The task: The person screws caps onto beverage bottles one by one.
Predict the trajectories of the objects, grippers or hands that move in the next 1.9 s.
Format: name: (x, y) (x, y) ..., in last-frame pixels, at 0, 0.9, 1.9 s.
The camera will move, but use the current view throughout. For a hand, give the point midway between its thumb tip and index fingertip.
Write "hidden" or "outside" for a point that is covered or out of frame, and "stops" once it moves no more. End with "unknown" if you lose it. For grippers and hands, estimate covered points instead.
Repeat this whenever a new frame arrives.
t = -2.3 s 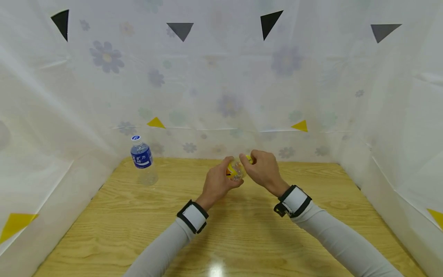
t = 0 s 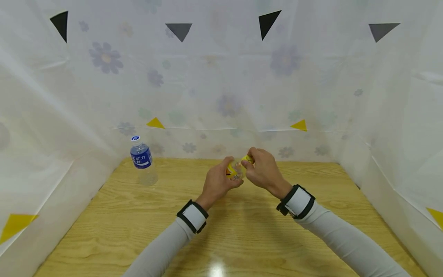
clear drink bottle with yellow-orange label: (235, 170) (224, 160) (171, 159)
yellow bottle cap: (246, 159) (233, 146) (169, 136)
left hand: (241, 170) (230, 158) (173, 147)
right hand: (246, 162) (243, 160) (251, 181)

